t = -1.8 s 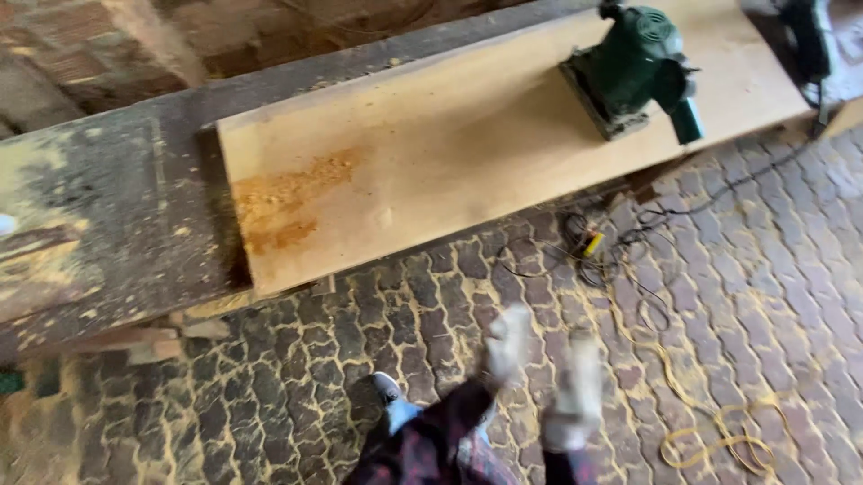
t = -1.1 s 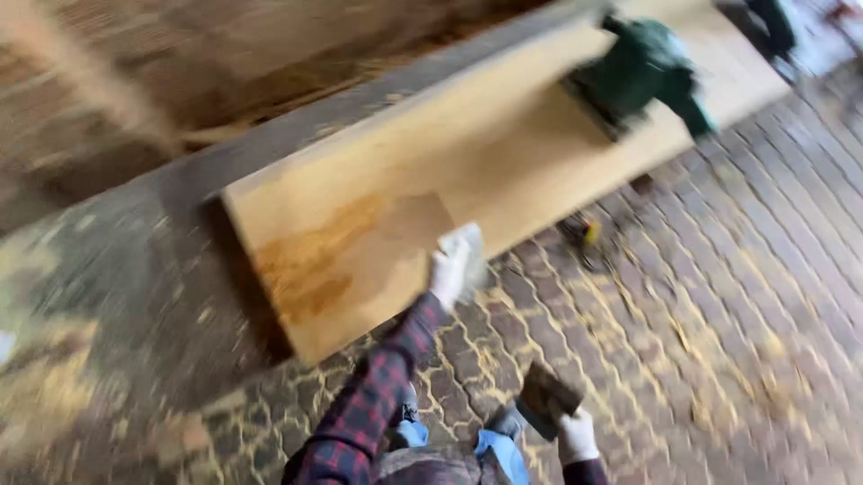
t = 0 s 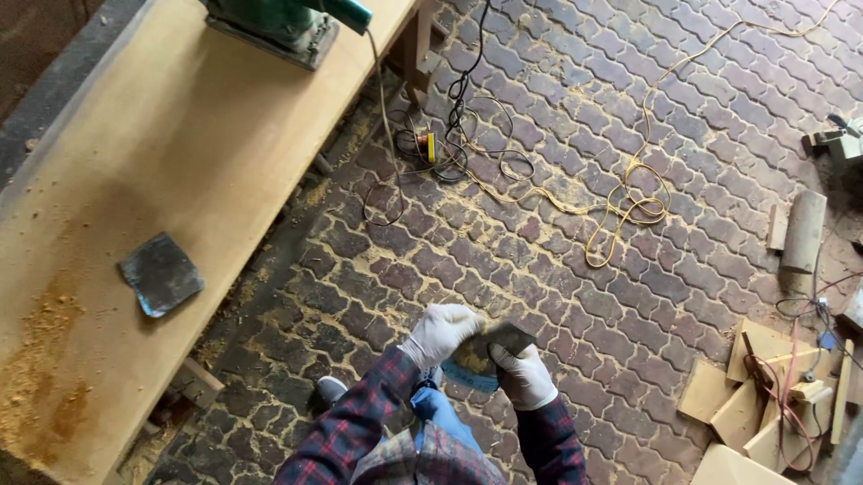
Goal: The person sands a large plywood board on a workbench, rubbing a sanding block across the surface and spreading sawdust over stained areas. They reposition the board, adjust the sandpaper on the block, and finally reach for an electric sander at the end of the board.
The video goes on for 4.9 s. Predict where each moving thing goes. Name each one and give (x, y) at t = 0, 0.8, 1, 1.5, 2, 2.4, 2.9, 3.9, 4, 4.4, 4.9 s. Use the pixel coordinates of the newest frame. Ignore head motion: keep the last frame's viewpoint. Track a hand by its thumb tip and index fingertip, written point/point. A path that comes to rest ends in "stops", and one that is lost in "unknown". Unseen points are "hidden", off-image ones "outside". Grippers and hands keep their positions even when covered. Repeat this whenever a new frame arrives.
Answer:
thin metal scraper with blue edge: (485, 356) (549, 305) (537, 288) (528, 309) (508, 277) (508, 289) (500, 290) (351, 308) (325, 285) (303, 222) (228, 252)
left hand: (482, 329)/(484, 327) (528, 293)/(526, 291) (502, 269)/(511, 258) (521, 292)/(522, 283) (494, 294)/(478, 274) (482, 291)/(481, 282) (471, 285)/(475, 287) (349, 290)/(354, 292) (311, 287)/(318, 280) (257, 230)/(263, 222) (230, 261)/(183, 247)
right hand: (493, 349)/(490, 330) (542, 302)/(539, 288) (547, 290)/(541, 281) (532, 304)/(521, 291) (507, 283)/(500, 272) (512, 290)/(506, 270) (501, 293)/(494, 269) (363, 288)/(360, 286) (384, 246)/(379, 258) (308, 211)/(311, 203) (274, 204)/(258, 198)

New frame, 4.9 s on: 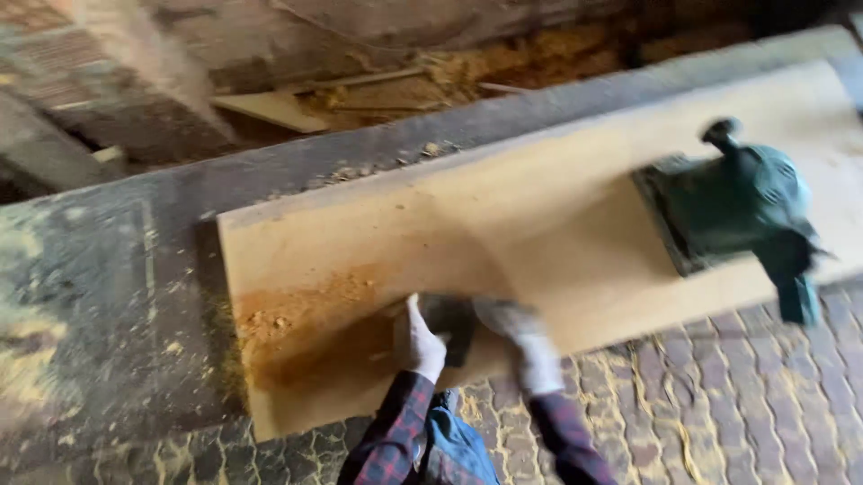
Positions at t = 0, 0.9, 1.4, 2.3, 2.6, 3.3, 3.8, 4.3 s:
dark square sandpaper piece: (412, 320) (401, 289) (314, 301) (309, 292) (376, 278) (291, 327) (283, 372) (327, 339)
thin metal scraper with blue edge: (442, 327) (215, 423) (216, 364) (189, 375) (190, 389) stops
left hand: (435, 331)/(414, 294) (215, 431)/(224, 415) (202, 366)/(215, 358) (170, 370)/(191, 366) (172, 384)/(175, 403) (189, 378)/(213, 371) (174, 375)/(200, 365) (180, 374)/(200, 375)
right hand: (515, 332)/(505, 312) (403, 314)/(381, 283) (322, 331)/(309, 292) (322, 314)/(304, 283) (378, 292)/(379, 267) (292, 352)/(285, 319) (282, 393)/(276, 352) (323, 368)/(301, 338)

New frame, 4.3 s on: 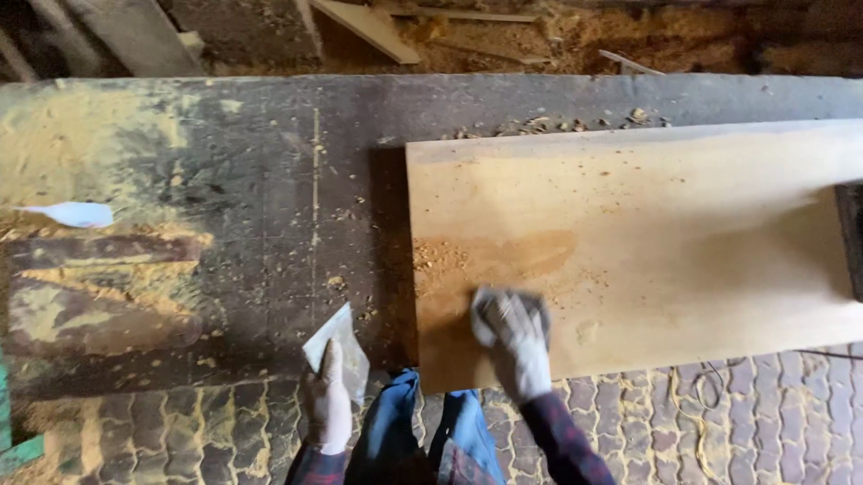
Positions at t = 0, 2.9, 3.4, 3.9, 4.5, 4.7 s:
dark square sandpaper piece: (510, 317) (483, 219) (528, 266) (483, 351) (443, 342) (438, 297)
thin metal scraper with blue edge: (337, 352) (375, 389) (368, 378) (349, 354) (341, 353) (333, 341)
left hand: (331, 341)/(332, 341) (382, 392)/(369, 379) (374, 379)/(365, 366) (353, 360)/(351, 344) (326, 347)/(339, 337) (328, 336)/(342, 343)
right hand: (481, 345)/(462, 311) (498, 216)/(466, 211) (541, 270)/(510, 259) (477, 377)/(454, 338) (424, 357)/(420, 317) (418, 332)/(416, 296)

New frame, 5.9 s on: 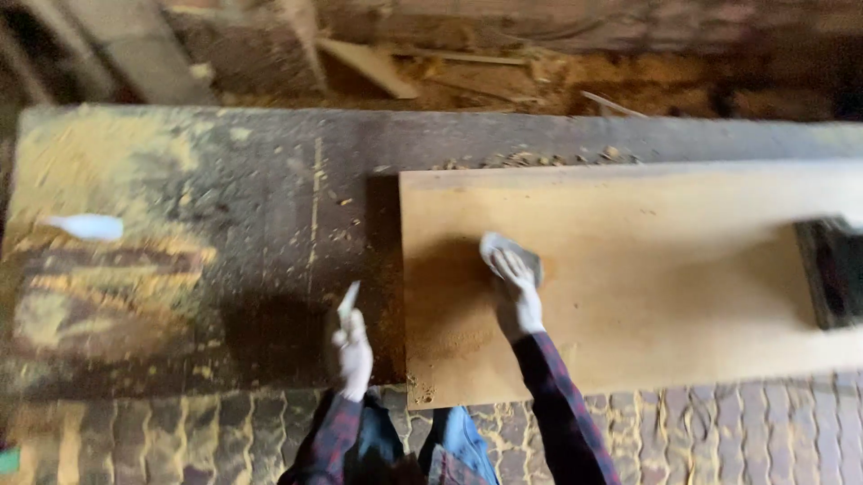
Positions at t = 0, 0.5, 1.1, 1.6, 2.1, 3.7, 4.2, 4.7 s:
dark square sandpaper piece: (511, 261) (453, 357) (467, 294) (492, 353) (564, 422) (358, 403) hidden hidden
thin metal scraper with blue edge: (348, 307) (360, 387) (373, 403) (331, 418) (268, 460) (332, 390) (407, 329) (527, 233)
left hand: (354, 314)/(346, 290) (359, 380)/(356, 366) (369, 400)/(361, 392) (324, 414)/(322, 411) (272, 462)/(278, 448) (302, 400)/(348, 366) unknown
right hand: (494, 284)/(488, 258) (443, 366)/(436, 352) (472, 332)/(451, 305) (555, 351)/(535, 331) (464, 437)/(457, 416) (354, 433)/(327, 405) (422, 384)/(429, 347) outside

